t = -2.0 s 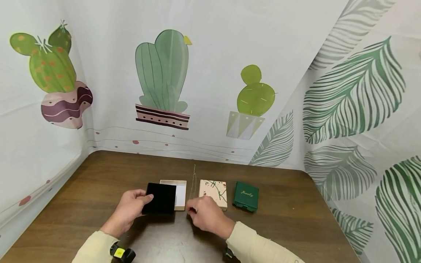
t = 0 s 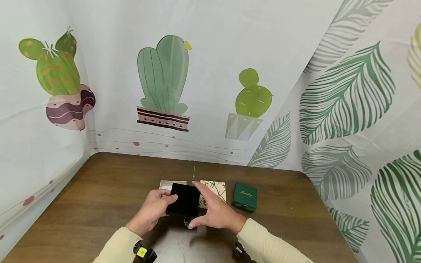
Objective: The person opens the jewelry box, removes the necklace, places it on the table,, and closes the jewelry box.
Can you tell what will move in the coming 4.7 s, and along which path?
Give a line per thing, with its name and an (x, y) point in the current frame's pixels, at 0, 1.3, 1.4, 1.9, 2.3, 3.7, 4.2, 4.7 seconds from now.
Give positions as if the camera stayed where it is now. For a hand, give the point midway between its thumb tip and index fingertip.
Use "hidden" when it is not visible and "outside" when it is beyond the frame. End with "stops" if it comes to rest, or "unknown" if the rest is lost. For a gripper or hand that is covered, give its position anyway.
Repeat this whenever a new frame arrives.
black foam insert: (184, 200) (189, 200) (189, 201) (190, 200) (189, 198) (181, 190) (177, 190) (173, 190)
left hand: (178, 199) (171, 195) stops
right hand: (192, 203) (194, 203) (195, 203) (195, 202) (194, 201) (184, 193) (180, 193) (176, 193)

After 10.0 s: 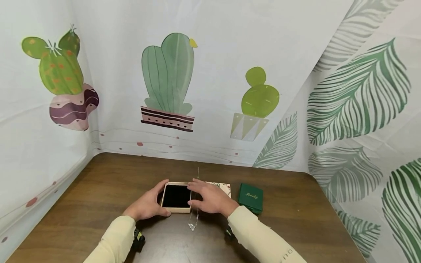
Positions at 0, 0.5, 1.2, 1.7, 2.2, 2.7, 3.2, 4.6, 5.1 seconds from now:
cream floral box lid: (223, 189) (223, 189) (223, 189) (219, 198) (218, 196) (216, 195) (207, 195) (179, 196) (173, 195)
right hand: (189, 196) (205, 193) (223, 199) (222, 199) (224, 196) (221, 194) (214, 192) (192, 191) (186, 192)

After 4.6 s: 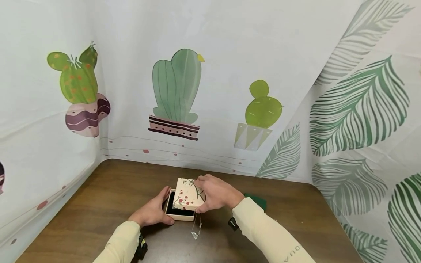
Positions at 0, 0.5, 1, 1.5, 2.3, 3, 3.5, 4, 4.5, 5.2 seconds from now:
cream floral box lid: (189, 194) (183, 195) (180, 194) (178, 197) (177, 201) (177, 201) (178, 202) stops
right hand: (196, 198) (190, 199) (188, 200) (186, 203) (186, 205) (186, 204) (187, 205) stops

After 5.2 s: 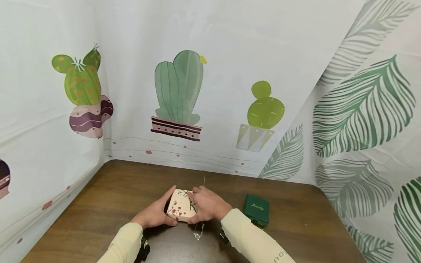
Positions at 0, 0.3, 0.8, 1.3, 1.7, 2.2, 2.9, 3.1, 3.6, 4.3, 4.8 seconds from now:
cream floral box lid: (182, 205) (183, 205) (187, 204) (190, 204) (200, 205) stops
left hand: (177, 205) (178, 206) (178, 206) (178, 206) (183, 198) (194, 194) (215, 195) (218, 196) (228, 200) (241, 206) (246, 214)
right hand: (189, 209) (189, 209) (188, 209) (188, 208) (188, 201) (196, 199) (216, 200) (221, 201) (234, 205) (253, 207) (260, 209)

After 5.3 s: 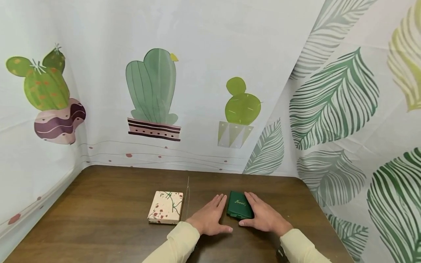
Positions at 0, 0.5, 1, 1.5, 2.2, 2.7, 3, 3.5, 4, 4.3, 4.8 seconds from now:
green jewelry box: (239, 205) (238, 205) (237, 207) (235, 209) (229, 211) (223, 210) (224, 209) (222, 208) (224, 209) (224, 211) (227, 211)
left hand: (231, 213) (231, 210) (231, 208) (232, 209) (224, 206) (220, 206) stops
right hand: (244, 207) (243, 207) (242, 209) (241, 210) (232, 209) (227, 208) stops

